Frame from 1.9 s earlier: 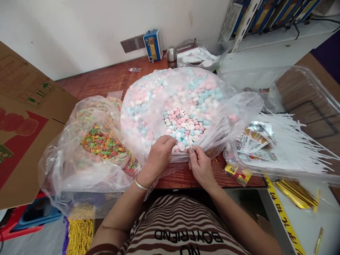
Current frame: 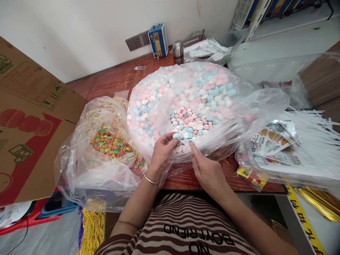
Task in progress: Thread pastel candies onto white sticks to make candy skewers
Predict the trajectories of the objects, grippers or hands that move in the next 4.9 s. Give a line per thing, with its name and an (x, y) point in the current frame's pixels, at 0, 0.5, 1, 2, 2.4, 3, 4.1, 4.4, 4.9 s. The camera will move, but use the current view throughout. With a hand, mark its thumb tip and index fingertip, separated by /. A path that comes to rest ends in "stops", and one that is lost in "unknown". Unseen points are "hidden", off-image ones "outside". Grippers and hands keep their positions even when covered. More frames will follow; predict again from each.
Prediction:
white candy stick: (186, 143) (183, 145) (184, 147) (141, 165) (134, 158) (132, 159) (142, 163) (164, 165) (200, 157)
blue and white marshmallow: (178, 136) (175, 135) (178, 137) (139, 164) (133, 156) (130, 158) (138, 159) (157, 158) (197, 151)
yellow-orange candy ring: hidden hidden hidden hidden (126, 148) (127, 153) (135, 157) (154, 155) (195, 145)
left hand: (179, 139)/(176, 134) (178, 137)/(174, 133) (180, 141)/(178, 136) (124, 152)/(129, 148) (124, 149)/(126, 147) (127, 156)/(127, 151) (134, 152)/(139, 150) (153, 147)/(158, 152) (185, 136)/(189, 132)
right hand: (193, 156)/(188, 142) (189, 160)/(184, 148) (187, 158)/(180, 150) (144, 170)/(147, 176) (136, 162)/(138, 167) (133, 162)/(136, 168) (143, 165)/(146, 172) (167, 169)/(168, 176) (199, 158)/(200, 167)

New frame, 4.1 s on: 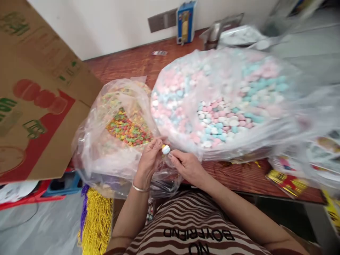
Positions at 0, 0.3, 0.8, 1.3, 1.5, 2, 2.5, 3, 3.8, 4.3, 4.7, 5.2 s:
white candy stick: (169, 154) (201, 159) (242, 154) (251, 151) (249, 151) (243, 151) (240, 151) (252, 145) (242, 147) (241, 146) (234, 147) (202, 161)
blue and white marshmallow: (166, 149) (194, 150) (239, 147) (248, 145) (246, 145) (240, 145) (238, 145) (250, 139) (240, 142) (239, 141) (231, 143) (198, 156)
yellow-orange candy ring: (163, 146) (193, 146) (236, 141) (246, 139) (244, 139) (238, 139) (236, 140) (246, 133) (235, 136) (236, 135) (217, 143) (194, 152)
pink and white marshmallow: hidden hidden hidden hidden hidden hidden (227, 112) (233, 116) (231, 125) (235, 128) (228, 137) (190, 147)
left hand: (164, 141)/(166, 140) (193, 138)/(196, 144) (232, 129)/(231, 125) (206, 122)/(207, 123) (212, 114)/(215, 112) (230, 113)/(226, 110) (222, 116)/(230, 111) (241, 116)/(230, 112) (237, 130)/(231, 121) (240, 133)/(235, 127) (226, 139)/(230, 133) (144, 140)/(147, 137)
right hand: (171, 156)/(173, 164) (203, 164)/(203, 171) (242, 156)/(240, 166) (252, 154)/(248, 163) (250, 153)/(248, 164) (245, 154)/(244, 164) (242, 153)/(242, 163) (255, 150)/(250, 161) (243, 149)/(237, 160) (244, 146)/(231, 154) (231, 149)/(229, 159) (203, 166)/(207, 174)

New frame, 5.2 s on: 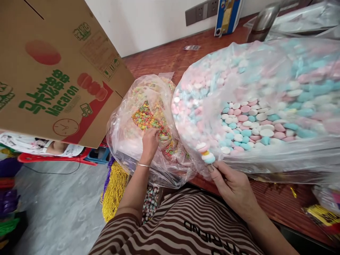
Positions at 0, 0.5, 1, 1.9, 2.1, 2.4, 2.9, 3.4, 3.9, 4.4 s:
white candy stick: (211, 164) (189, 158) (177, 149) (176, 154) (177, 153) (178, 151) (178, 151) (175, 157) (178, 161) (185, 157)
blue and white marshmallow: (209, 158) (186, 154) (174, 145) (175, 151) (175, 149) (176, 147) (176, 148) (174, 153) (176, 158) (183, 153)
yellow-orange candy ring: (205, 153) (183, 150) (172, 142) (172, 148) (173, 146) (174, 145) (174, 145) (171, 150) (176, 150) (180, 151)
pink and white marshmallow: (202, 147) (180, 146) (169, 139) (170, 145) (171, 142) (172, 142) (172, 142) (169, 147) (174, 153) (178, 148)
green candy ring: hidden hidden (162, 132) (166, 136) (169, 139) (170, 138) (169, 139) (171, 141) (174, 143) (176, 145)
left hand: (159, 133)/(163, 131) (159, 132)/(161, 133) (163, 134)/(162, 130) (166, 137)/(167, 135) (168, 134)/(169, 133) (168, 135)/(169, 134) (169, 139)/(170, 138) (168, 140)/(169, 140) (171, 146)/(175, 150) (169, 146)/(172, 146)
right hand: (211, 169)/(215, 178) (189, 162)/(192, 171) (176, 152)/(179, 159) (175, 156)/(180, 164) (176, 154)/(180, 162) (177, 153)/(180, 160) (179, 154)/(181, 161) (178, 159)/(177, 160) (179, 161)/(178, 164) (184, 159)/(187, 166)

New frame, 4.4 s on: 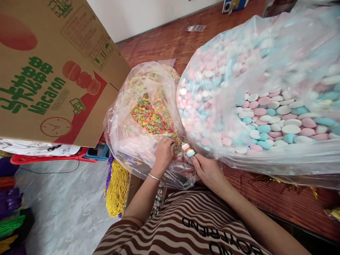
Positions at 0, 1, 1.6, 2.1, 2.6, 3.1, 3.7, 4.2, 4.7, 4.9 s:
white candy stick: (193, 157) (207, 166) (249, 171) (273, 164) (296, 165) (288, 163) (284, 165) (283, 165) (306, 169) (295, 170)
blue and white marshmallow: (190, 152) (204, 161) (244, 160) (272, 156) (294, 157) (285, 155) (282, 157) (281, 157) (303, 160) (292, 161)
yellow-orange candy ring: (188, 149) (201, 157) (241, 154) (268, 152) (293, 150) (282, 149) (281, 150) (280, 150) (300, 152) (287, 153)
pink and white marshmallow: (185, 147) (198, 152) (240, 148) (271, 148) (291, 144) (282, 142) (279, 144) (278, 144) (296, 144) (284, 146)
green candy ring: (183, 143) (195, 148) (244, 143) (269, 139) (291, 136) (280, 135) (278, 137) (277, 137) (293, 134) (280, 138)
pale pink marshmallow: hidden hidden hidden hidden hidden hidden hidden hidden (281, 116) (274, 123)
left hand: (173, 144)/(177, 144) (192, 147)/(193, 144) (250, 138)/(250, 144) (282, 136)/(284, 146) (263, 108)/(265, 113) (267, 102)/(274, 99) (282, 112)/(278, 110) (261, 115)/(265, 115) (296, 119)/(274, 110) (287, 128)/(270, 118)
right hand: (193, 159)/(195, 166) (209, 169)/(210, 177) (247, 173)/(236, 172) (269, 162)/(254, 163) (299, 165)/(279, 171) (289, 163)/(280, 175) (287, 165)/(275, 174) (285, 165)/(274, 175) (307, 173)/(299, 186) (297, 174)/(297, 192)

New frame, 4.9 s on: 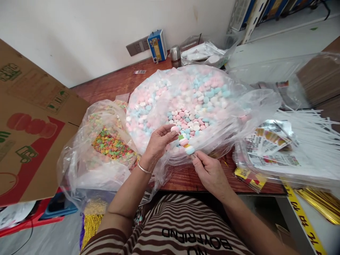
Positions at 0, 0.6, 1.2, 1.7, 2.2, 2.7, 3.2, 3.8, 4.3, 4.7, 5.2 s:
white candy stick: (192, 154) (188, 159) (181, 160) (179, 163) (175, 166) (178, 172) hidden hidden hidden hidden hidden
blue and white marshmallow: (190, 149) (186, 154) (180, 154) (179, 157) (174, 158) (170, 163) hidden hidden hidden hidden (176, 146)
yellow-orange candy ring: (186, 145) (183, 150) (177, 150) (177, 152) (172, 155) hidden hidden hidden hidden hidden (179, 143)
pink and white marshmallow: (184, 142) (180, 146) (175, 145) (175, 148) (170, 150) (167, 153) hidden hidden hidden hidden (182, 139)
green candy ring: (181, 137) (176, 141) (172, 141) (171, 145) (168, 146) hidden hidden hidden hidden hidden hidden
pale pink marshmallow: (175, 130) (172, 136) (169, 136) (169, 140) (166, 142) (167, 147) (181, 135) hidden hidden hidden hidden
printed foil candy wrapper: hidden hidden hidden hidden hidden hidden hidden (258, 128) (234, 160) (184, 156) (174, 158)
left hand: (177, 131)/(175, 126) (175, 139)/(173, 132) (167, 130)/(170, 134) (170, 137)/(171, 134) (162, 138)/(170, 138) (165, 141)/(171, 147) (188, 137)/(185, 133) (201, 148)/(202, 142) (236, 178)/(235, 151) (198, 156)/(190, 154) (176, 151)/(174, 152)
right hand: (192, 157)/(197, 167) (186, 160)/(186, 170) (181, 161)/(181, 170) (179, 165)/(178, 171) (176, 166)/(176, 170) (176, 172)/(176, 176) (238, 156)/(244, 169) (261, 123)/(262, 131) (244, 168)/(240, 165) (202, 158)/(206, 169) (186, 163)/(199, 175)

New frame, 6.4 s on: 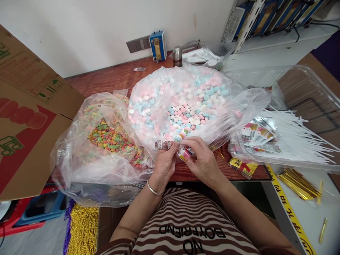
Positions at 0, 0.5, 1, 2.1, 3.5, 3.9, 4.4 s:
white candy stick: hidden hidden (172, 146) hidden (200, 160) (200, 165) (195, 162)
blue and white marshmallow: (178, 138) (178, 138) (178, 139) hidden (191, 154) (191, 158) (186, 155)
yellow-orange candy ring: (182, 135) (182, 135) (181, 136) hidden (186, 152) (186, 154) (182, 153)
pink and white marshmallow: (185, 132) (185, 132) (183, 134) hidden (181, 148) (181, 151) (177, 149)
green candy ring: (188, 130) (188, 130) (187, 131) hidden (176, 145) (175, 148) (173, 146)
pale pink marshmallow: (190, 127) (190, 127) (190, 129) hidden (170, 142) (171, 144) (168, 143)
printed foil candy wrapper: (173, 148) (173, 147) (134, 146) (145, 143) (149, 139) (151, 139) (153, 136)
left hand: (179, 142)/(175, 142) (173, 139)/(170, 146) (132, 134)/(135, 145) (149, 134)/(148, 142) (158, 131)/(153, 137) (158, 131)/(153, 137) (157, 127)/(158, 133)
right hand: (187, 150)/(179, 145) (196, 146)/(193, 146) (168, 158)/(166, 150) unknown

